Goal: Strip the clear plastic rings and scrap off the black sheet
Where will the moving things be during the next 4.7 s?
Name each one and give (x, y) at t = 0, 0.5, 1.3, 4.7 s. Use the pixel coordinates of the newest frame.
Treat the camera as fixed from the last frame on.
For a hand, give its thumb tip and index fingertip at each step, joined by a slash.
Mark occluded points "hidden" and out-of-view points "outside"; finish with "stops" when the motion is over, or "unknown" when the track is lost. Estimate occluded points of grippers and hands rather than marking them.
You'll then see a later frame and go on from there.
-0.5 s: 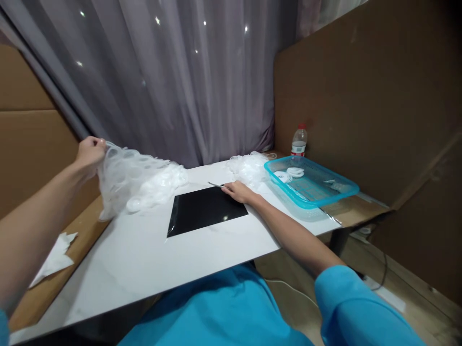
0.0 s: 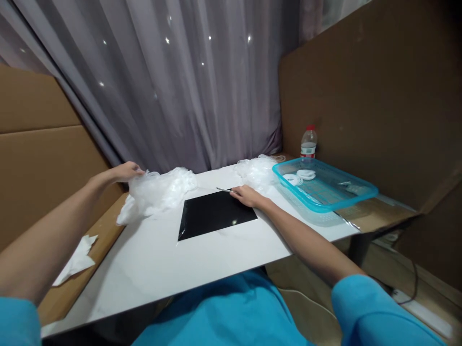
slim silver craft knife: (226, 190) (211, 189) (198, 197) (201, 162)
clear plastic ring sheet: (149, 190) (153, 194) (145, 182) (158, 145)
left hand: (150, 172)/(141, 175) (162, 173)/(154, 184) (137, 155)/(132, 161) (102, 13)/(102, 56)
right hand: (231, 194)/(235, 200) (215, 191)/(220, 198) (196, 198)/(198, 203) (182, 172)/(191, 171)

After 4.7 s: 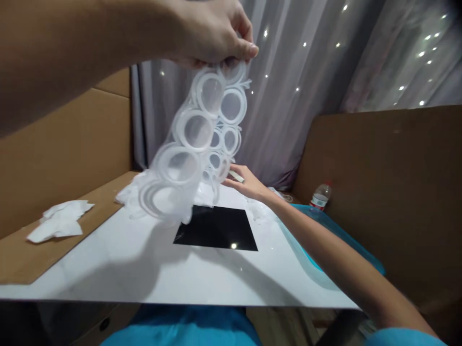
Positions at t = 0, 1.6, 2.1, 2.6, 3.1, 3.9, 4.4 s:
slim silver craft knife: (235, 176) (256, 193) (245, 203) (249, 201) (240, 191) (260, 252) (262, 257)
clear plastic ring sheet: (200, 144) (213, 232) (213, 232) (211, 233) stops
left hand: (211, 31)/(192, 58) (199, 188)/(189, 192) (199, 195)/(193, 198) (194, 196)/(196, 191) (224, 281)/(231, 270) (221, 289)/(230, 279) (220, 289)/(231, 276)
right hand: (217, 178)/(220, 180) (250, 193)/(249, 193) (242, 202)/(241, 201) (248, 203)/(243, 195) (233, 195)/(232, 203) (253, 256)/(252, 262) (253, 257)/(249, 263)

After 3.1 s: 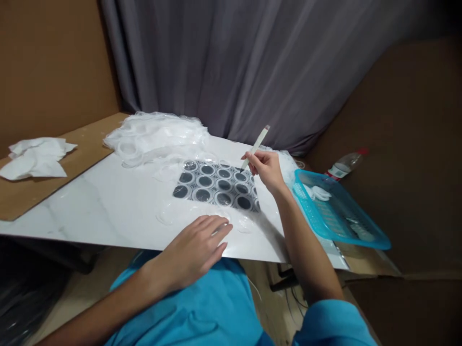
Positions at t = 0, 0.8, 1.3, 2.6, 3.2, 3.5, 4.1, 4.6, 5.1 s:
slim silver craft knife: (256, 147) (268, 217) (270, 222) (289, 242) (272, 251) (267, 240) (271, 238) (282, 224) (284, 232)
clear plastic ring sheet: (214, 190) (214, 190) (214, 190) (216, 191) (215, 188) (222, 190) (225, 191) (219, 190) (230, 196)
left hand: (226, 241)/(234, 230) (221, 245)/(232, 237) (220, 244)/(233, 234) (249, 213)/(248, 218) (240, 198)/(236, 203) (228, 185)/(224, 190) (225, 182)/(225, 181) (262, 212)/(260, 197) (236, 166)/(230, 174)
right hand: (247, 151)/(242, 161) (260, 219)/(257, 224) (260, 221)/(254, 225) (281, 230)/(270, 219) (263, 232)/(253, 219) (260, 232)/(252, 218) (263, 224)/(262, 214) (277, 217)/(282, 215) (282, 226)/(285, 223)

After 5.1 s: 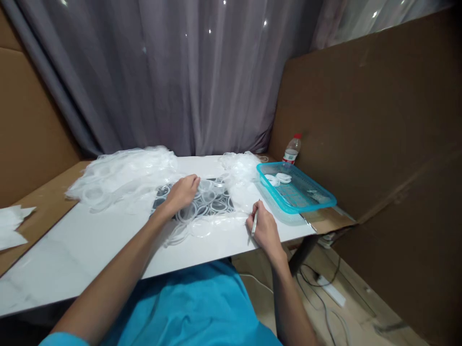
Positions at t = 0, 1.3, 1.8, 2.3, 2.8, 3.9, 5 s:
slim silver craft knife: (255, 222) (230, 211) (229, 213) (216, 183) (227, 184) (224, 185) (235, 170)
clear plastic ring sheet: (202, 207) (188, 211) (191, 204) (193, 203) (198, 203) (190, 207) (189, 202)
clear plastic ring sheet: (193, 201) (156, 191) (117, 171) (58, 141) hidden hidden hidden
left hand: (200, 179)/(198, 188) (132, 146)/(135, 151) unknown
right hand: (252, 217)/(253, 214) (223, 209)/(224, 201) (223, 210)/(223, 199) (212, 183)/(216, 179) (221, 185)/(223, 183) (213, 193)/(220, 187) (223, 164)/(224, 169)

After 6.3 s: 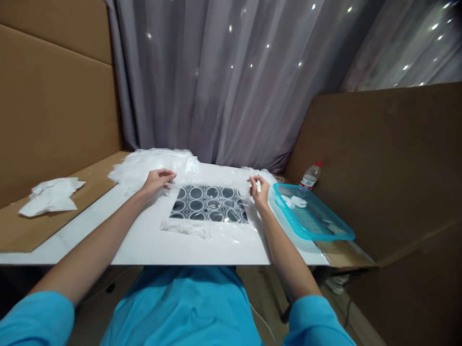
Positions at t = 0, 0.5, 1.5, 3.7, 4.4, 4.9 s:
slim silver craft knife: (258, 185) (258, 186) (265, 139) (282, 232) (258, 231) (252, 226)
clear plastic ring sheet: (209, 205) (209, 204) (229, 195) (212, 210) (208, 210) (208, 210)
left hand: (178, 175)/(174, 175) (176, 172)/(173, 174) (206, 173)/(203, 174) (165, 232)/(168, 236) (231, 256)/(239, 247) (231, 257)/(238, 245)
right hand: (251, 177)/(251, 181) (251, 178)/(250, 181) (251, 128)/(253, 134) (269, 221)/(267, 222) (248, 223)/(237, 222) (244, 225)/(241, 241)

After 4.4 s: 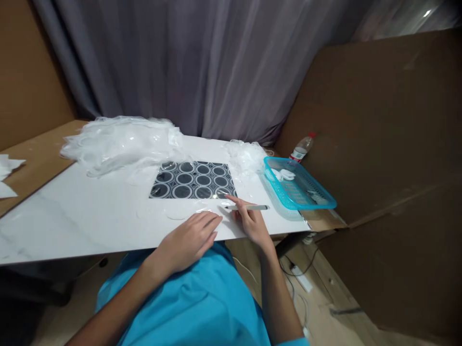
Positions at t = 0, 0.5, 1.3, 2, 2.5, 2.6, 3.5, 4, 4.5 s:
slim silver craft knife: (247, 208) (241, 203) (232, 200) (224, 209) (246, 200) (242, 204) (240, 207) (237, 222) (240, 206)
right hand: (237, 200)/(226, 200) (232, 202)/(229, 218) (221, 207)/(220, 212) (221, 209)/(220, 215) (232, 203)/(230, 207) (229, 207)/(226, 212) (225, 210)/(224, 217) (225, 216)/(219, 216) (231, 203)/(226, 204)

